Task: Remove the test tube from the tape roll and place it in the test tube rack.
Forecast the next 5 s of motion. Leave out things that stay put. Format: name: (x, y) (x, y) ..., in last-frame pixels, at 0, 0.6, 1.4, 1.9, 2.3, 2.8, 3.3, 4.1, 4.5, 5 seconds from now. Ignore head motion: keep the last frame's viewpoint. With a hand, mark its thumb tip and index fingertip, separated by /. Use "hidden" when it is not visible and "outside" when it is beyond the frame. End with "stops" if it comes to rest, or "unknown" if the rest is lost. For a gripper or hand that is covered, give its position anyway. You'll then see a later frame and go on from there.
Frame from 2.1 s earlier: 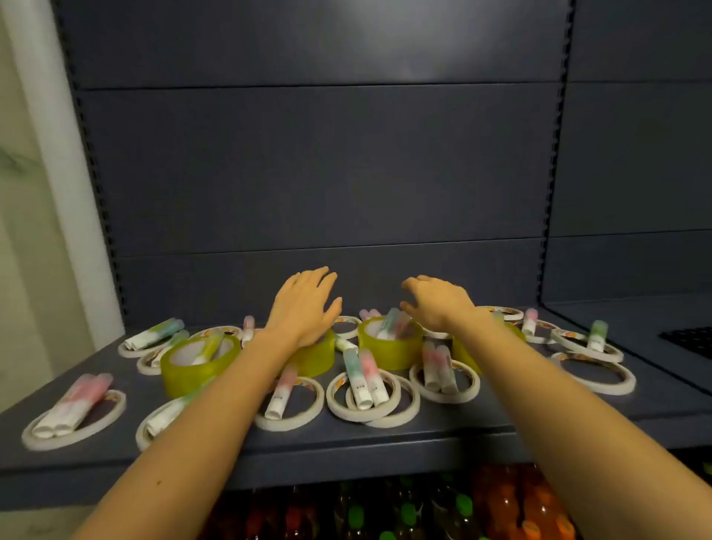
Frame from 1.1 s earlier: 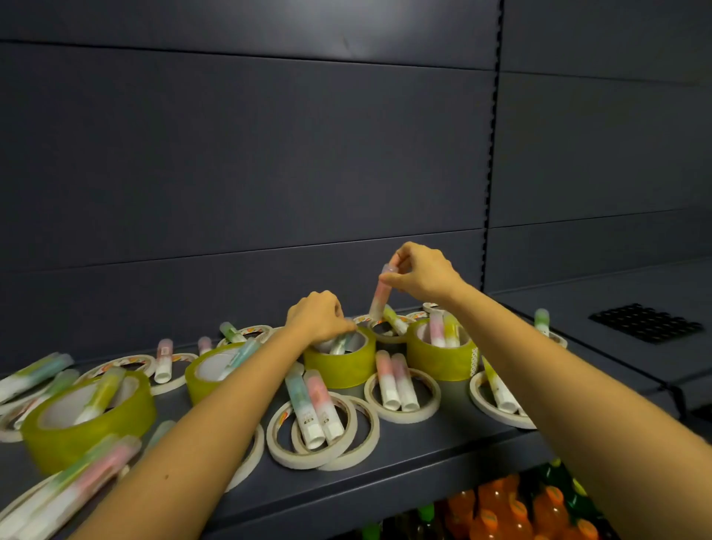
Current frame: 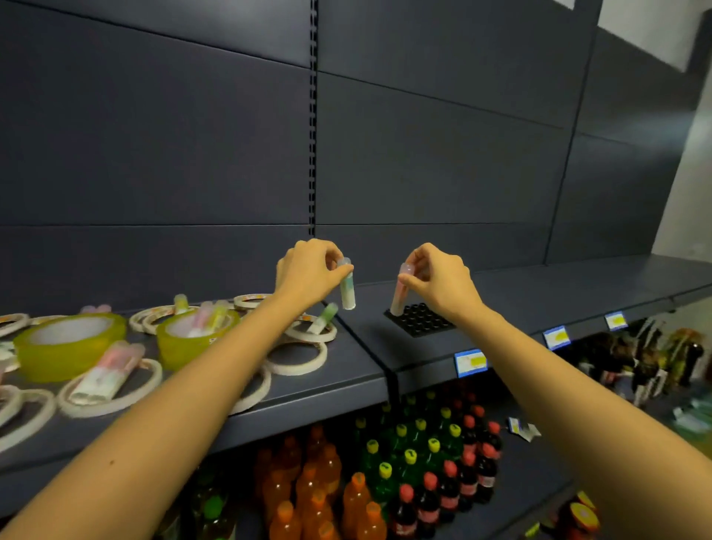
blue and white tube: (347, 284) (394, 287) stops
pink and white tube: (402, 289) (434, 288) (404, 288) stops
green and white tube: (323, 318) (323, 318) (323, 318) (323, 318) (323, 318) (321, 324) (342, 284) (419, 279) (412, 286) (410, 288)
thin white tape roll: (307, 328) (307, 328) (307, 328) (307, 328) (307, 328) (307, 328) (309, 329) (375, 294) (393, 294) (414, 284)
left hand: (349, 260)/(343, 264) (399, 267)/(388, 269) (400, 275)/(385, 273) (399, 271)/(386, 270) (340, 266)/(329, 266) (261, 296)/(250, 312) (304, 316)/(289, 314) (350, 288)/(344, 303) (365, 286)/(360, 304) (379, 279)/(379, 294)
right hand: (400, 272)/(407, 264) (435, 272)/(437, 261) (403, 274)/(403, 265) (401, 266)/(398, 270) (395, 250)/(383, 247) (318, 302)/(346, 311) (340, 264)/(347, 261) (416, 267)/(424, 258) (408, 273)/(413, 265) (413, 259)/(410, 269)

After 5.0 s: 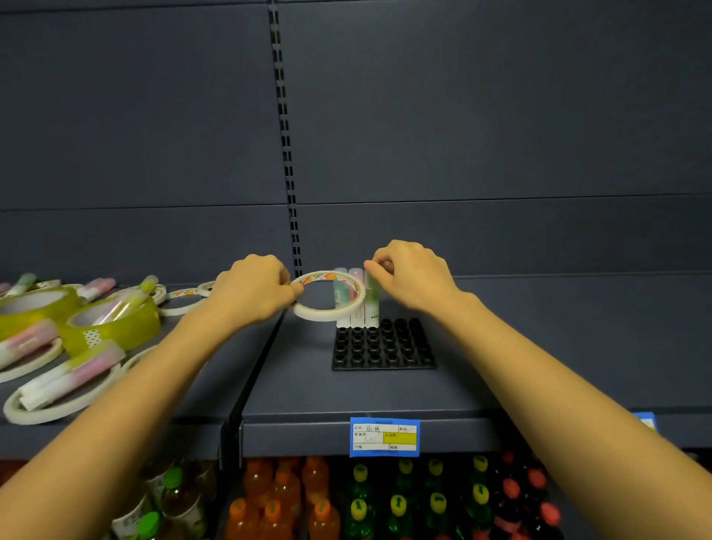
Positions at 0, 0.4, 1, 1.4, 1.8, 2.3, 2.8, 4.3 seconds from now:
thin white tape roll: (327, 295) (413, 301) (694, 325) outside outside stops
yellow and white tube: (65, 372) (65, 372) (65, 372) (65, 372) (65, 372) (65, 372) (65, 372) (81, 338)
lilac and white tube: (73, 379) (73, 379) (73, 379) (73, 379) (73, 379) (73, 379) (73, 379) (170, 318)
left hand: (299, 280)/(282, 302) (382, 284)/(364, 301) (649, 308)/(633, 327) (695, 324)/(674, 342) (565, 317)/(528, 315) (244, 433)/(197, 428) outside (96, 315)/(73, 322)
right hand: (366, 255)/(374, 268) (465, 273)/(460, 270) outside outside (662, 318)/(631, 306) (386, 364)/(360, 351) (164, 401)/(153, 389) (170, 292)/(178, 287)

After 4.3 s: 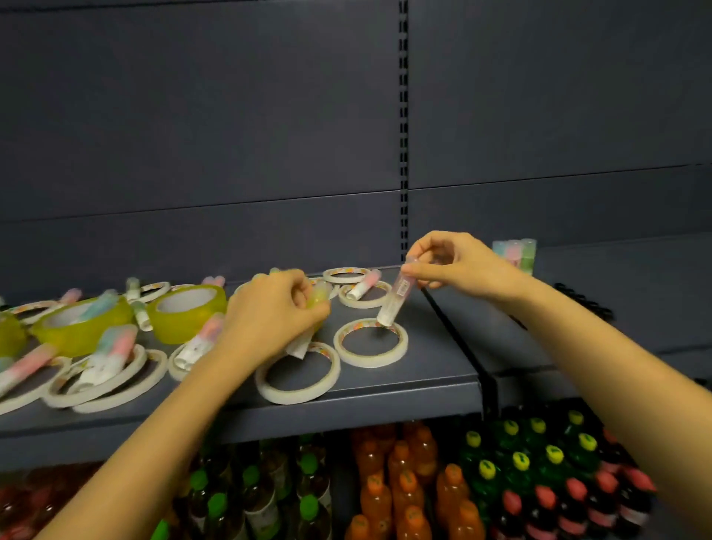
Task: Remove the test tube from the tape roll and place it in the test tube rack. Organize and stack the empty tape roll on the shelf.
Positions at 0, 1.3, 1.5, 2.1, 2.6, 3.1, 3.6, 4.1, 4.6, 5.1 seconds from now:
yellow and white tube: (309, 321) (546, 269) (545, 267) (538, 266) stops
lilac and white tube: (397, 294) (579, 254) (571, 257) (552, 265) stops
thin white tape roll: (298, 372) (298, 372) (298, 372) (298, 372) (298, 372) (298, 372) (326, 344) (542, 300) outside outside
thin white tape roll: (370, 342) (370, 342) (370, 342) (370, 342) (370, 342) (371, 343) (437, 310) outside outside outside
left hand: (323, 298)/(308, 305) (565, 250)/(550, 240) (566, 238)/(545, 233) (547, 217)/(531, 201) (382, 262)/(367, 274) (257, 331)/(225, 367) (299, 327)/(272, 354) (512, 284)/(493, 306) outside outside
right hand: (399, 269)/(406, 264) (589, 237)/(586, 225) (579, 239)/(577, 226) (559, 232)/(549, 235) (522, 220)/(504, 217) (378, 319)/(389, 308) (446, 290)/(482, 309) outside outside outside

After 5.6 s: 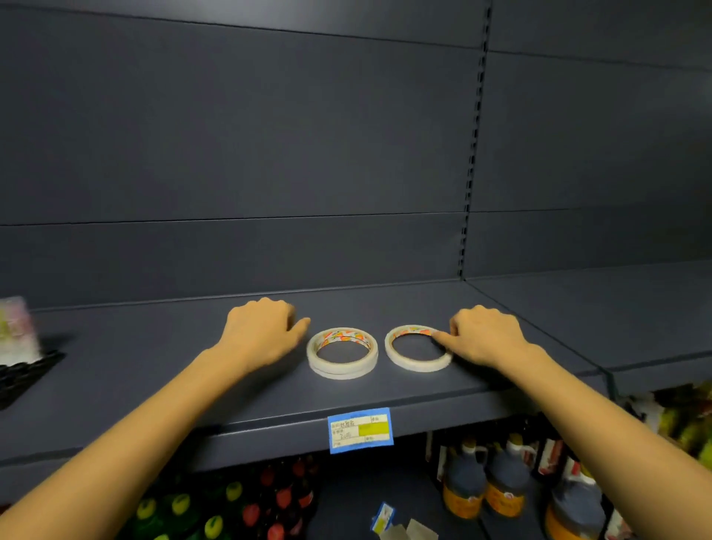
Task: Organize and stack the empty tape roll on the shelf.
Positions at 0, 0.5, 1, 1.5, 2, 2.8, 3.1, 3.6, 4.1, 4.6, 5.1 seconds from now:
yellow and white tube: outside outside outside outside outside outside outside outside outside (15, 332) (14, 329)
left hand: (309, 310)/(288, 322) (131, 384)/(106, 384) unknown
right hand: (428, 323)/(463, 339) (255, 342)/(250, 330) outside outside outside outside outside outside outside (5, 310)/(24, 300) outside

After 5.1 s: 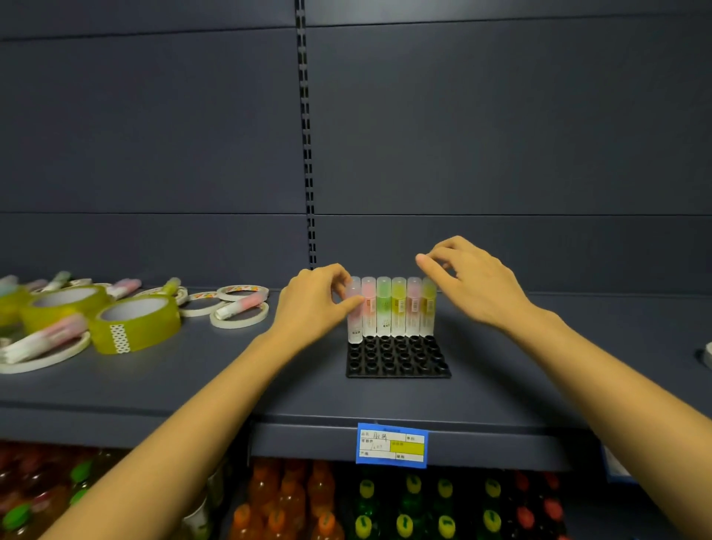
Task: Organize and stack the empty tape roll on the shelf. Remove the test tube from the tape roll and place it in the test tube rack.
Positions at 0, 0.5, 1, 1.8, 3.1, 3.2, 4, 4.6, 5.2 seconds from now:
wide yellow tape roll: (136, 323) (136, 323) (136, 323) (146, 312) (474, 320) (485, 322) (517, 319) (559, 348) (559, 347)
lilac and white tube: (50, 340) (50, 340) (48, 334) (45, 328) (361, 309) (367, 310) (368, 305) stops
left hand: (363, 293)/(350, 284) (359, 306)/(336, 297) (104, 306)/(92, 317) (78, 323)/(44, 328) (371, 295)/(360, 285) (374, 298)/(364, 288) (386, 288)/(371, 261) (464, 292)/(445, 289) (261, 368)/(242, 362)
right hand: (420, 253)/(421, 263) (350, 258)/(352, 264) (193, 281)/(199, 277) (178, 288)/(184, 302) (510, 295)/(523, 326) (520, 296)/(530, 326) (549, 299)/(562, 330) (576, 314)/(588, 323) (337, 343)/(330, 331)

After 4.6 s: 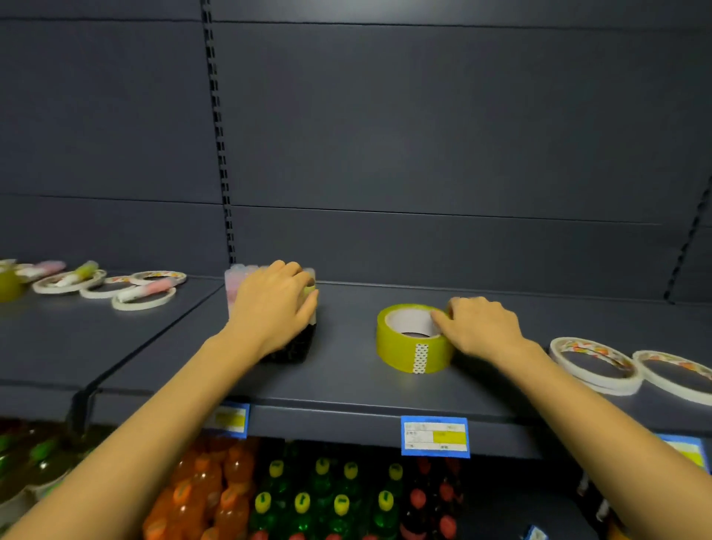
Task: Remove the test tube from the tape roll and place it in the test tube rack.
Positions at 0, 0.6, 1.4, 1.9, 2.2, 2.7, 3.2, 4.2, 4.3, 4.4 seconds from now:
pink and white tube: hidden outside outside outside outside (7, 280) (131, 296) (261, 300) stops
thin white tape roll: outside outside outside outside outside outside (73, 314) (177, 318) (187, 313) (199, 313)
left hand: (318, 282)/(310, 280) (83, 344)/(76, 339) outside outside outside outside (53, 284)/(52, 289) (156, 290)/(148, 298) (165, 287)/(158, 295) (177, 286)/(168, 294)
right hand: (434, 307)/(452, 316) (175, 325)/(178, 314) outside outside outside (3, 257)/(11, 256) (124, 268)/(132, 265) (243, 264)/(263, 274) (237, 259)/(263, 274) (233, 260)/(261, 270)

